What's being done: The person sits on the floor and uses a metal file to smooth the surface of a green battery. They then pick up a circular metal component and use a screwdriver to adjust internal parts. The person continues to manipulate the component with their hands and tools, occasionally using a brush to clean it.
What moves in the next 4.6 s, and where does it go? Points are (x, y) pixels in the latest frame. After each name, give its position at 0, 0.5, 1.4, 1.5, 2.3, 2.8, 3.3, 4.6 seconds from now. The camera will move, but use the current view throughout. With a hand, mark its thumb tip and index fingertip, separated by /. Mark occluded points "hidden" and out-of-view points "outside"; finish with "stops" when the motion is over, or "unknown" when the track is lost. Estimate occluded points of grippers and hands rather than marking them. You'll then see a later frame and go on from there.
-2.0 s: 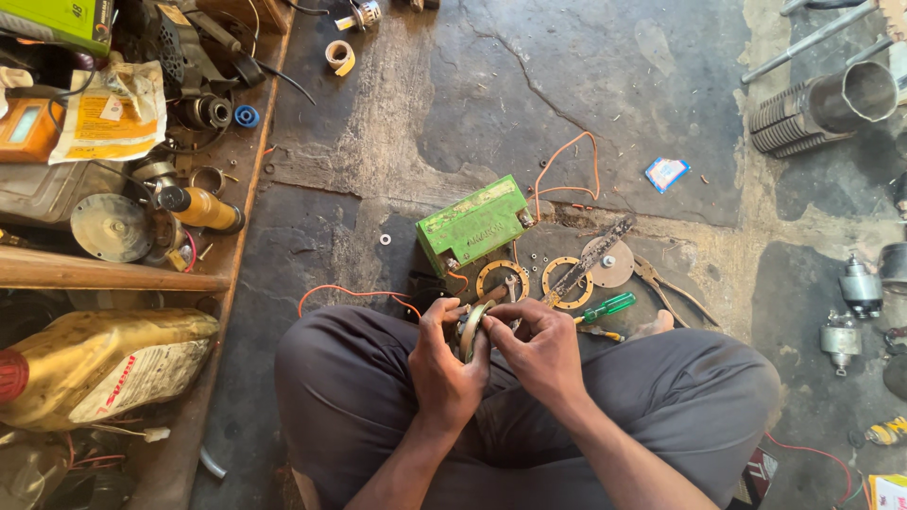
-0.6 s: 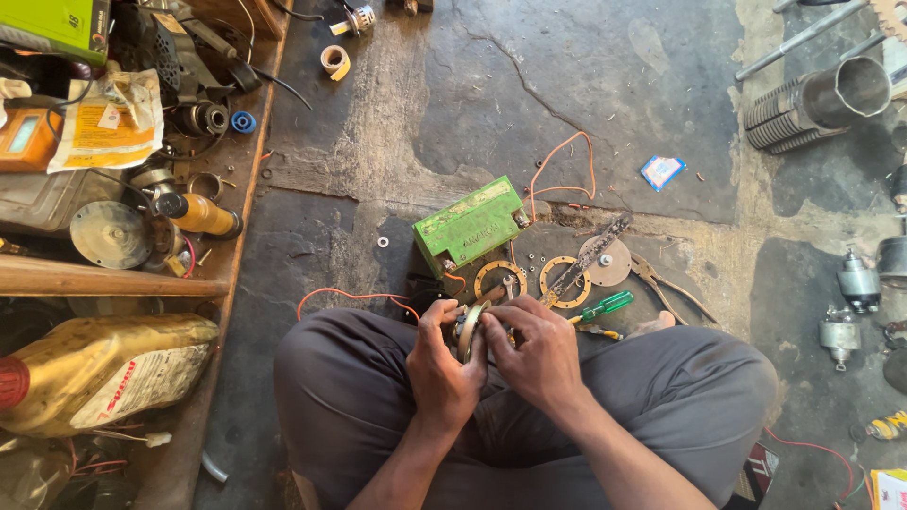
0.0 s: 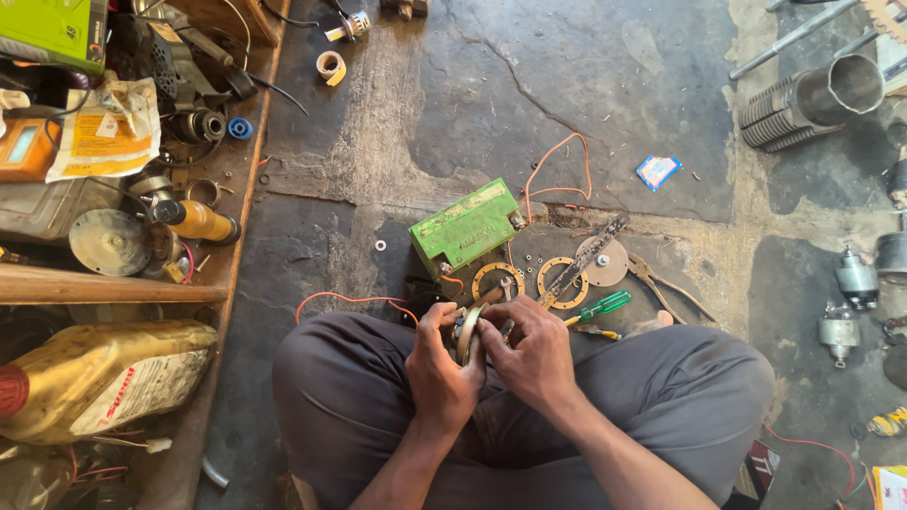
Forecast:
left hand: (479, 332)/(447, 303) (481, 330)/(448, 303) (481, 329)/(445, 301) (480, 330)/(445, 302) (480, 330)/(445, 302) (466, 322)/(424, 296) (508, 359)/(520, 334) (482, 332)/(479, 311)
right hand: (482, 324)/(488, 315) (485, 327)/(487, 316) (485, 326)/(487, 313) (485, 328)/(487, 313) (485, 320)/(488, 310) (526, 280)/(514, 278) (498, 301)/(471, 313) (494, 327)/(479, 314)

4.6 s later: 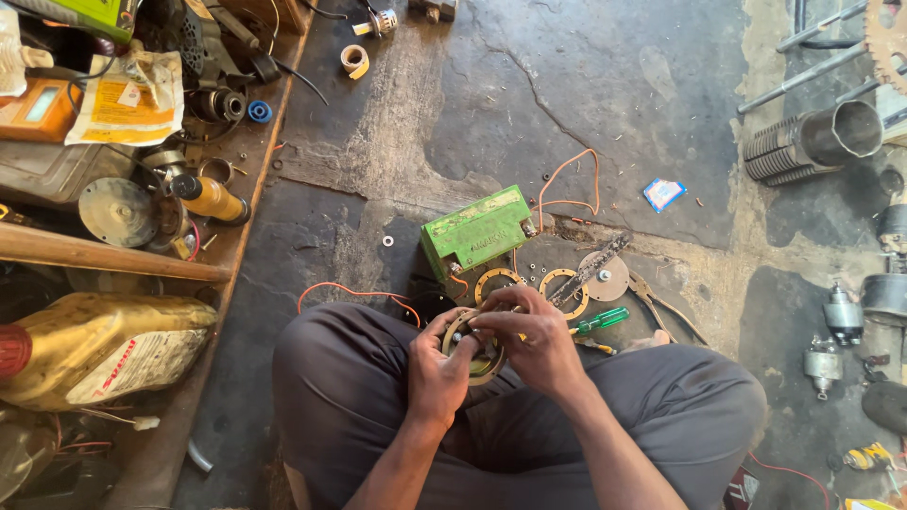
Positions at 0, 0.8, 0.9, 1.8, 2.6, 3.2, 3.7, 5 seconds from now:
small steel wrench: (507, 298) (507, 298) (507, 298) (507, 298) (507, 298) (507, 298) (507, 298) (489, 322)
left hand: (478, 333)/(476, 313) (488, 339)/(483, 310) (488, 339)/(482, 310) (475, 350)/(475, 303) (478, 344)/(470, 301) (477, 343)/(465, 298) (472, 339)/(456, 311) (480, 335)/(458, 318)
right hand: (490, 329)/(477, 315) (493, 330)/(483, 319) (493, 331)/(483, 319) (478, 329)/(486, 317) (483, 324)/(495, 309) (479, 326)/(489, 313) (541, 289)/(545, 280) (505, 331)/(505, 321)

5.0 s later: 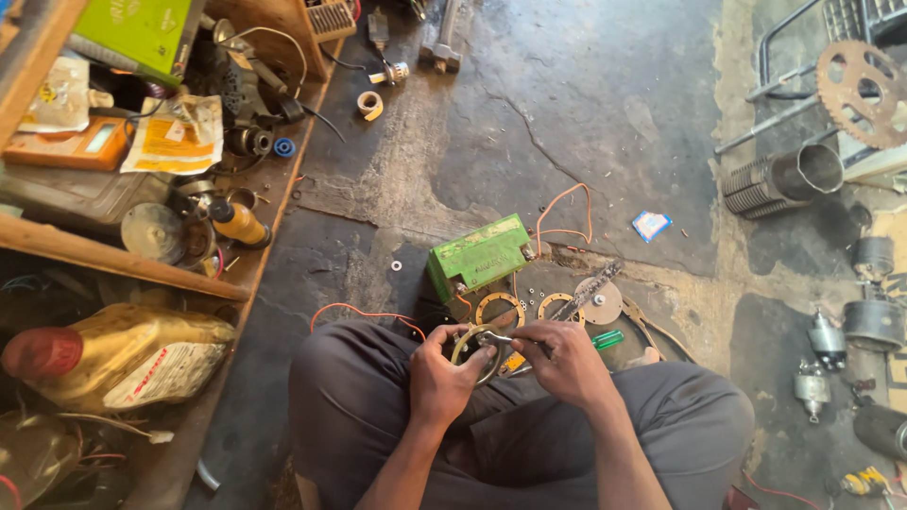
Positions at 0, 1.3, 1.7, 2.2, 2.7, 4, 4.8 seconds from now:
round metal horn housing: (476, 354) (479, 359) (482, 365) (484, 365) (478, 356) (462, 338) (445, 351)
small steel wrench: (499, 337) (503, 339) (501, 344) (506, 347) (500, 359) (536, 306) (500, 311)
left hand: (491, 349)/(470, 333) (492, 356)/(474, 337) (497, 365)/(478, 346) (499, 364)/(482, 346) (488, 353)/(471, 339) (475, 363)/(445, 310) (408, 324)/(437, 310)
right hand: (514, 344)/(514, 336) (519, 339)/(521, 332) (523, 347)/(519, 337) (530, 346)/(523, 340) (502, 355)/(494, 367) (536, 318)/(536, 308) (527, 345)/(557, 338)

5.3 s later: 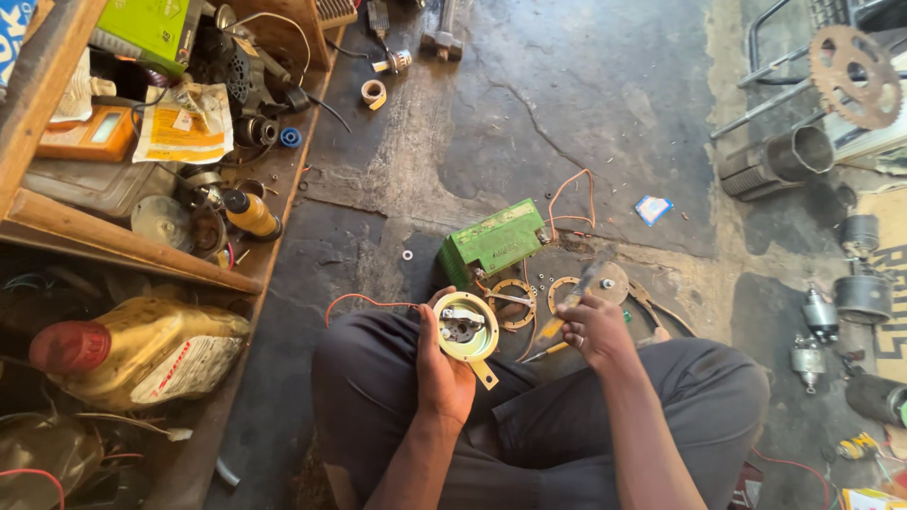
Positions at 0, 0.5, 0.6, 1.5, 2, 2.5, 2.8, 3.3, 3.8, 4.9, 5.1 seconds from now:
round metal horn housing: (463, 327) (482, 328) (485, 328) (491, 333) (494, 335) (496, 340) (495, 342) (491, 346) (493, 357) hidden hidden
long worn yellow and black saw blade (file): (572, 300) (660, 297) (652, 300) (655, 290) (652, 287) (635, 270) (619, 266) (606, 246) (534, 249) stops
thin yellow-handled paintbrush: (551, 350) (551, 350) (551, 350) (551, 350) (551, 350) (551, 350) (551, 350) (551, 350) (551, 350) (552, 315) (683, 279)
green-handled screwdriver: (625, 317) (625, 317) (625, 317) (625, 317) (625, 317) (625, 317) (625, 317) (625, 317) (625, 317) (548, 370) (542, 387)
left hand: (419, 309)/(452, 291) (444, 308)/(469, 292) (448, 308)/(471, 293) (458, 311)/(479, 298) (463, 316)/(487, 304) (464, 316)/(489, 307) (464, 315)/(488, 308) (456, 310)/(484, 307) (477, 323)/(493, 317) (546, 382)/(549, 373) (542, 384)/(540, 380)
right hand: (564, 310)/(565, 302) (548, 320)/(563, 307) (529, 322)/(553, 307) (520, 323)/(557, 294) (519, 319)/(555, 313) (518, 316)/(549, 313) (517, 319)/(546, 305) (561, 290)/(577, 275) (564, 335)/(561, 331) (552, 335)/(548, 324) (642, 291)/(635, 286)

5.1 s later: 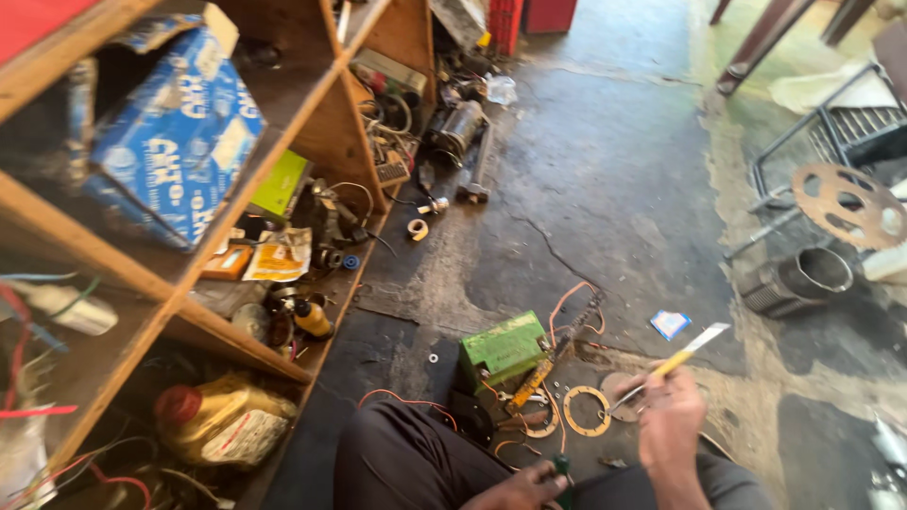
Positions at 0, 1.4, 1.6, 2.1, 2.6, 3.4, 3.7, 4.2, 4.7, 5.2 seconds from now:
thin yellow-handled paintbrush: (672, 364) (560, 376) (547, 372) (531, 368) (513, 367) (520, 363) (558, 350) (556, 352) (548, 353) (545, 360)
green-handled screwdriver: (563, 479) (533, 375) stops
left hand: (565, 478)/(566, 477) (478, 394)/(506, 389) stops
right hand: (640, 377)/(634, 373) (532, 438)/(546, 433) (524, 443)/(535, 436) (519, 447)/(531, 440) (509, 444)/(516, 436) (513, 441)/(518, 430) (539, 422)/(547, 415) (528, 424)/(536, 417) (525, 429)/(535, 421) (524, 430)/(535, 427)

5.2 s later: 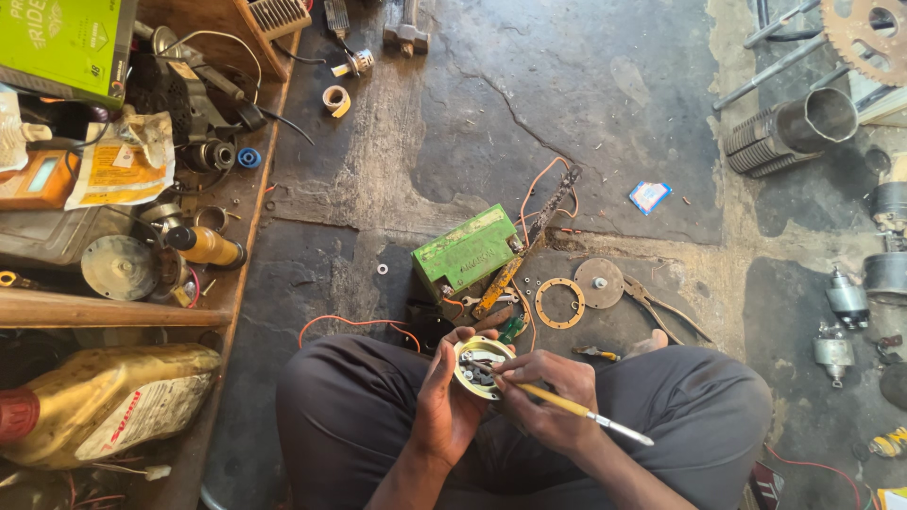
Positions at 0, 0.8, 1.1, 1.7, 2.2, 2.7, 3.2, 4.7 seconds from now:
round metal horn housing: (483, 368) (483, 372) (481, 371) (479, 369) (465, 364) (469, 362) (444, 350) (476, 357)
small steel wrench: (473, 300) (473, 300) (473, 300) (473, 300) hidden hidden hidden (507, 342)
thin yellow-handled paintbrush: (564, 405) (558, 413) (552, 422) (575, 332) (597, 359) hidden hidden hidden
left hand: (439, 344)/(470, 331) (441, 345)/(470, 337) (446, 347)/(467, 335) (471, 368)/(466, 333) (463, 358)/(450, 325) (477, 358)/(467, 339) (450, 341)/(437, 328) (488, 352)/(480, 336)
right hand: (499, 383)/(513, 379) (497, 385)/(513, 387) (492, 386)/(508, 391) (541, 331)/(551, 321) (530, 365)/(527, 360) (523, 358)/(522, 348) (518, 299)/(515, 296) (515, 347)/(508, 334)

